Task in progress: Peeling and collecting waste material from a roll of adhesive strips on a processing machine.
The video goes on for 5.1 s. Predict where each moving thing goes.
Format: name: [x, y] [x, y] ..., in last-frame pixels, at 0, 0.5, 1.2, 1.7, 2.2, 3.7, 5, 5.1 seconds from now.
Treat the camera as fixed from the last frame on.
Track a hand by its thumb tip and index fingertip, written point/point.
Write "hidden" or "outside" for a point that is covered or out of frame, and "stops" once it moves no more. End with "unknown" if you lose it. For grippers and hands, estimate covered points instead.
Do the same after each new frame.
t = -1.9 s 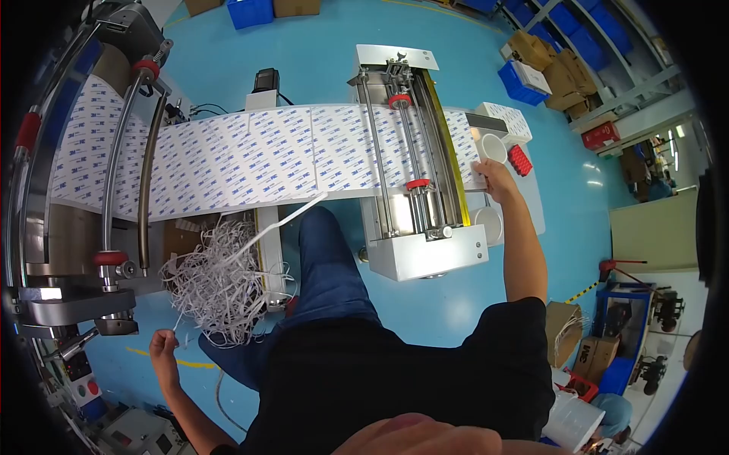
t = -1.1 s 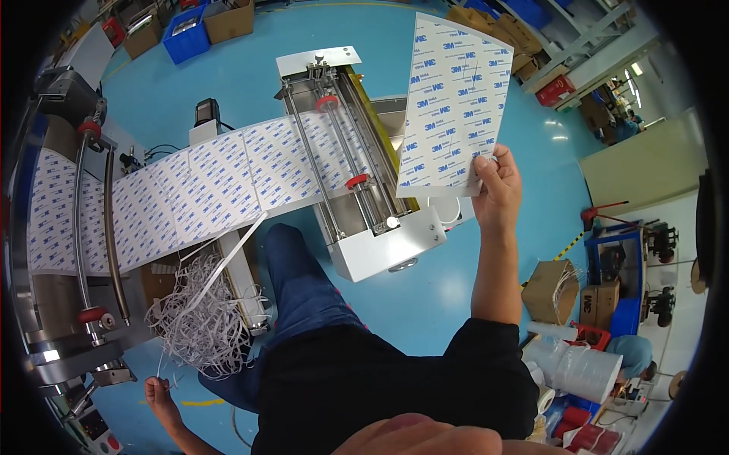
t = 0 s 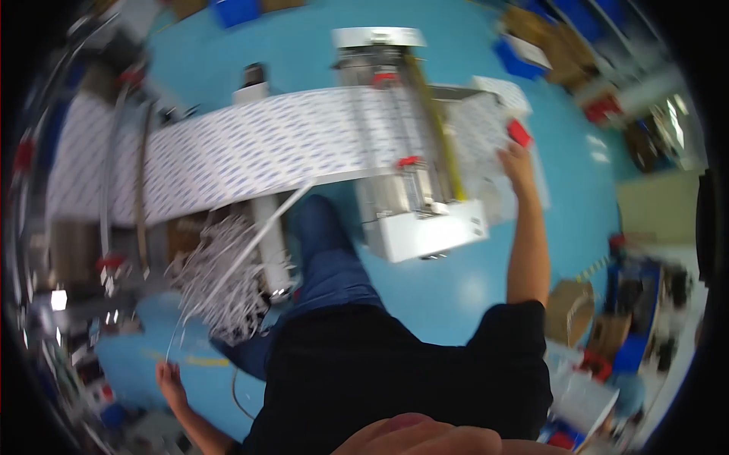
white waste strips: [233, 267] [226, 285] [236, 289] [209, 270] [213, 254] [217, 271] [225, 281] [222, 277]
left hand: [165, 365]/[168, 368] [154, 374]/[157, 370] [161, 363]/[168, 365] [183, 286]/[183, 280] [200, 233]/[208, 237] [163, 307]/[170, 311] [175, 340]/[176, 340] [176, 340]/[177, 340]
right hand: [502, 153]/[506, 157] [484, 152]/[479, 140] [211, 226]/[204, 218] [196, 271]/[194, 274] [219, 263]/[214, 263] [268, 225]/[267, 223] [271, 224]/[274, 219] [272, 224]/[274, 220]

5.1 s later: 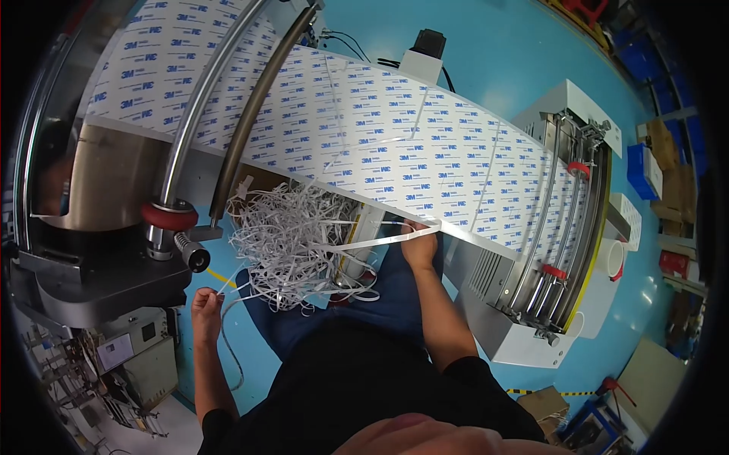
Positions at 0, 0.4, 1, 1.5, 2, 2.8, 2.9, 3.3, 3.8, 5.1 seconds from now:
white waste strips: [310, 248] [309, 250] [306, 251] [306, 264] [304, 242] [319, 233] [314, 237] [306, 251] [304, 259] [290, 262]
left hand: [211, 295]/[212, 294] [216, 294]/[221, 292] [192, 306]/[197, 312] [190, 298]/[195, 299] [242, 268]/[241, 259] [266, 225]/[271, 236] [260, 235]/[265, 245] [238, 258]/[244, 265] [241, 261]/[247, 265] [181, 279]/[188, 283]
right hand: [406, 224]/[410, 220] [406, 226]/[408, 224] [402, 226]/[405, 225] [399, 232]/[402, 231] stops

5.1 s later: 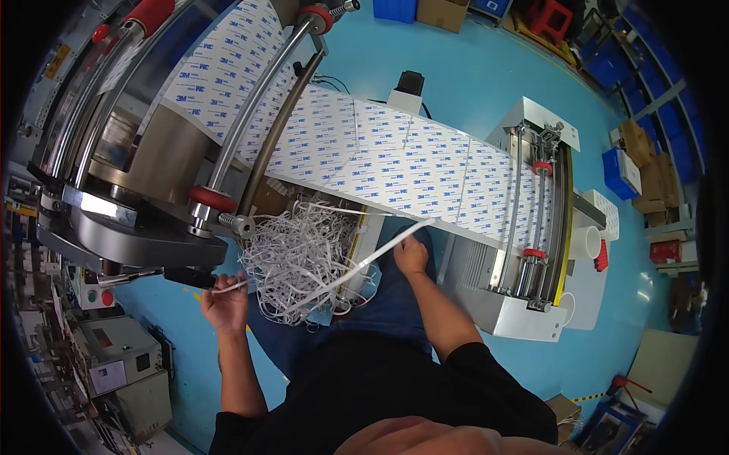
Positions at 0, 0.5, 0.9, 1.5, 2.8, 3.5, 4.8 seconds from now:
white waste strips: [313, 264] [315, 260] [315, 258] [306, 261] [309, 252] [303, 256] [326, 243]
left hand: [207, 282]/[215, 285] [244, 263]/[253, 263] [253, 279]/[255, 285] [205, 292]/[209, 289] [217, 288]/[225, 285] [196, 295]/[209, 288] [308, 213]/[309, 218]
right hand: [399, 241]/[400, 240] [398, 240]/[400, 239] [398, 241]/[400, 240] [399, 239]/[399, 239] [398, 240]/[399, 239] [329, 212]/[318, 211] [305, 248]/[299, 241]

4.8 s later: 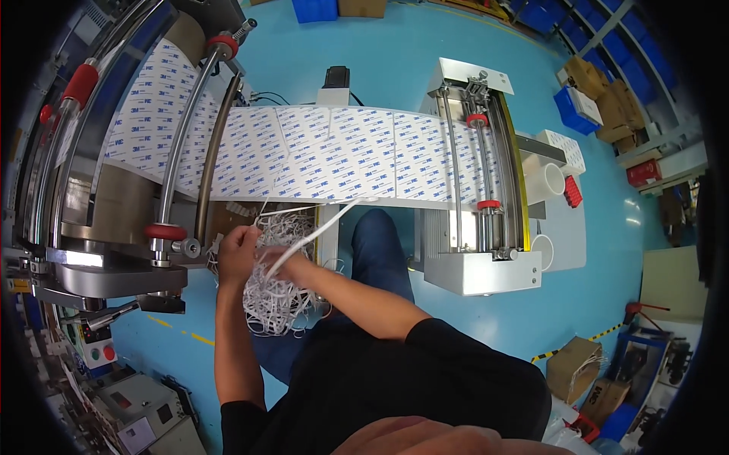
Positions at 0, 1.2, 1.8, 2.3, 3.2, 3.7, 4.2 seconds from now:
white waste strips: [285, 253] [286, 231] [283, 254] [273, 244] [278, 241] [271, 242] [269, 249]
cut 3M adhesive sheet: hidden [515, 174] [568, 166] [543, 162] [534, 162] [526, 162] [517, 183]
left hand: [257, 229]/[262, 233] [235, 230]/[239, 237] [229, 280]/[233, 284] [207, 276]/[212, 279] [189, 302]/[193, 307] [183, 300]/[188, 309] [182, 306]/[187, 313]
right hand: [269, 262]/[263, 257] [526, 177]/[517, 187] [578, 194]/[576, 184] [549, 202]/[554, 177] [539, 206]/[542, 181] [545, 195]/[544, 177] [525, 195]/[527, 192]

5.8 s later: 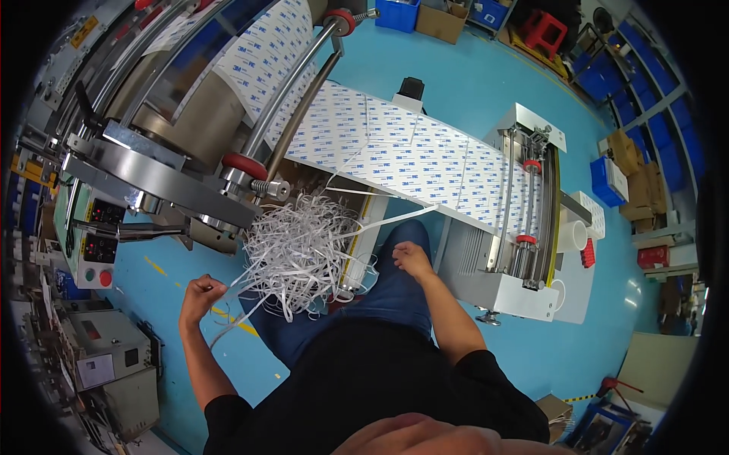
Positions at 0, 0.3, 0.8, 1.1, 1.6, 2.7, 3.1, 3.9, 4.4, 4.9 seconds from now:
white waste strips: [308, 248] [304, 243] [297, 239] [323, 233] [335, 238] [322, 239] [334, 243] [300, 223] [282, 232] [239, 248]
left hand: [225, 287]/[224, 284] [219, 289]/[219, 290] [183, 284]/[188, 282] [185, 282]/[186, 282] [354, 206]/[349, 200] [303, 229]/[301, 227] [299, 238]/[297, 239] [239, 238]/[238, 240] [217, 241]/[219, 244] [215, 243]/[217, 241]
right hand: [395, 252]/[395, 249] [394, 250]/[394, 247] [333, 212]/[326, 193] [338, 206]/[328, 204] [334, 228]/[327, 222] [402, 240]/[400, 238] [395, 244]/[394, 240] [374, 236]/[374, 234] [366, 227]/[364, 227] [371, 230]/[371, 230]

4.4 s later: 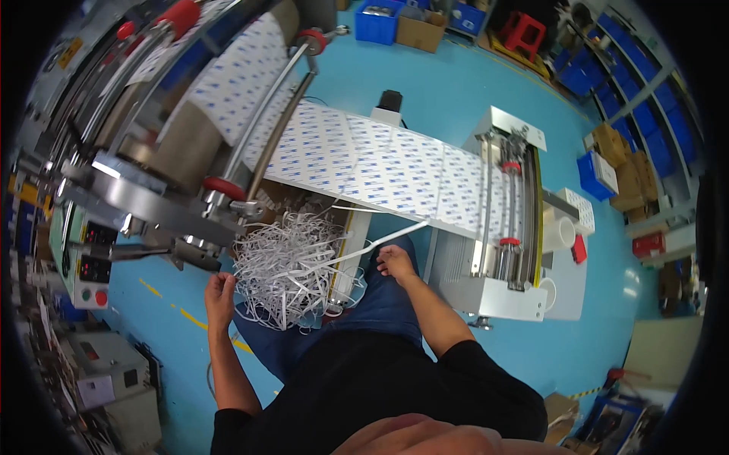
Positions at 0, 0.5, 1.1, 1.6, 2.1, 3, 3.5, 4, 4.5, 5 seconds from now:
white waste strips: [302, 266] [260, 287] [250, 287] [266, 275] [289, 263] [264, 275] [285, 260] [302, 262] [312, 225] [295, 241]
left hand: [232, 279]/[233, 281] [232, 283]/[233, 280] [203, 291]/[206, 288] [194, 300]/[197, 300] [191, 290]/[200, 289] [212, 261]/[196, 256] [176, 267]/[167, 274] [323, 210]/[319, 212] [289, 218]/[289, 219] [246, 240]/[251, 242]
right hand: [381, 253]/[379, 253] [385, 255]/[384, 255] [388, 249]/[386, 248] [389, 259]/[391, 266] [381, 256]/[379, 256] [302, 219]/[295, 218] [308, 213]/[303, 210] [299, 227]/[294, 219] [338, 222]/[334, 220] [332, 288]/[326, 285]

